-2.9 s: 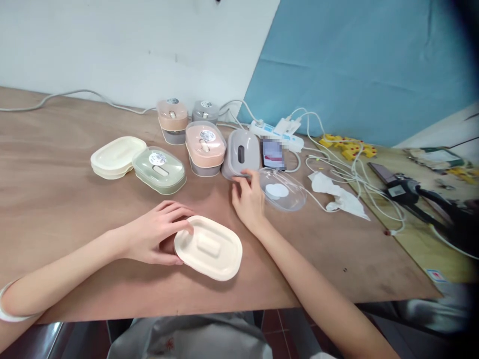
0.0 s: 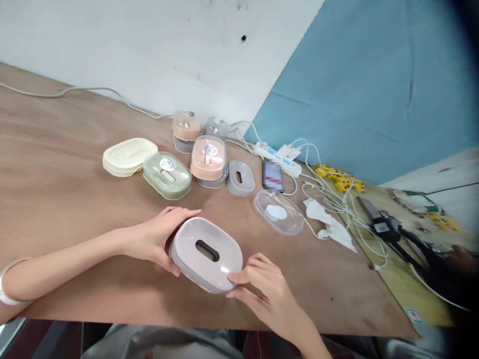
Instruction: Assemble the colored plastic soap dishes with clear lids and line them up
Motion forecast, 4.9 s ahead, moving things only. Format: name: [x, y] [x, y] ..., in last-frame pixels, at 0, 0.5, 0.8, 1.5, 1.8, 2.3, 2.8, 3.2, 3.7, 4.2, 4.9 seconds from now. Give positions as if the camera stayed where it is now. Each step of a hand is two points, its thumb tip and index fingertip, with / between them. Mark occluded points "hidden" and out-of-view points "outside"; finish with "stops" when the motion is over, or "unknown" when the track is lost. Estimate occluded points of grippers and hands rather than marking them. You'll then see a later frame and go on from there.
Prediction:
gray slotted soap dish insert: [201, 271] [205, 262] [205, 262] [205, 261] [205, 262] [203, 263] [202, 259] [202, 260] [195, 254] [193, 251] [192, 245]
gray slotted soap dish insert: [207, 252] [233, 225] stops
clear lid with round sticker: [278, 212] [278, 212] [278, 212] [279, 212] [287, 215] [208, 262] [207, 258] [208, 261] [199, 254] [198, 249] [197, 242]
left hand: [178, 278]/[202, 212] [181, 280]/[204, 225] [180, 281]/[204, 227] [180, 281]/[204, 227] [179, 282]/[203, 227] [181, 277]/[202, 227] [182, 279]/[203, 223] [178, 282]/[204, 223] [180, 276]/[203, 219] [178, 273]/[201, 207] [177, 269]/[201, 207]
right hand: [228, 288]/[232, 286] [247, 249]/[248, 253] [250, 249]/[248, 245] [287, 233]/[286, 235] [298, 241]/[317, 240] [232, 260]/[235, 262] [230, 251]/[228, 247] [230, 254]/[227, 244] [193, 277]/[191, 240] [190, 269]/[188, 233] [190, 262]/[187, 227]

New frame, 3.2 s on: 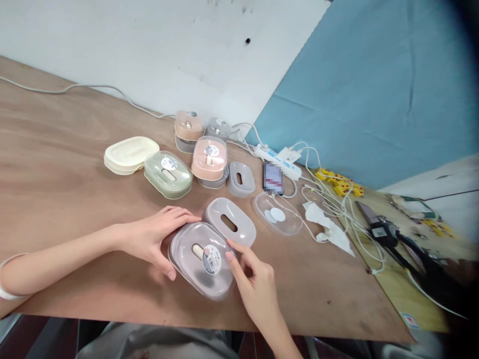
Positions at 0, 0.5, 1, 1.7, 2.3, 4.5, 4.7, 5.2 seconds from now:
gray slotted soap dish insert: [201, 259] [194, 253] [192, 249] [191, 243] [189, 246] [168, 259] stops
gray slotted soap dish insert: [230, 222] [230, 222] [230, 222] [230, 222] [230, 222] [227, 218] [228, 217] [241, 207]
clear lid with round sticker: [207, 260] [197, 253] [196, 248] [195, 241] [193, 244] [168, 255] stops
cream soap dish base: [131, 154] [131, 154] [131, 154] [131, 154] [131, 154] [133, 148] [125, 145] [192, 211]
left hand: [176, 280]/[203, 223] [178, 275]/[203, 218] [176, 272]/[201, 207] [176, 268]/[200, 207] [174, 269]/[200, 211] [143, 166]/[121, 139] [135, 153]/[102, 126] [178, 219]/[182, 176]
right hand: [229, 254]/[225, 244] [191, 276]/[190, 238] [189, 268]/[187, 231] [188, 261]/[186, 226] [187, 264]/[185, 229] [222, 244]/[233, 202] [228, 237]/[239, 200] [239, 240]/[243, 202]

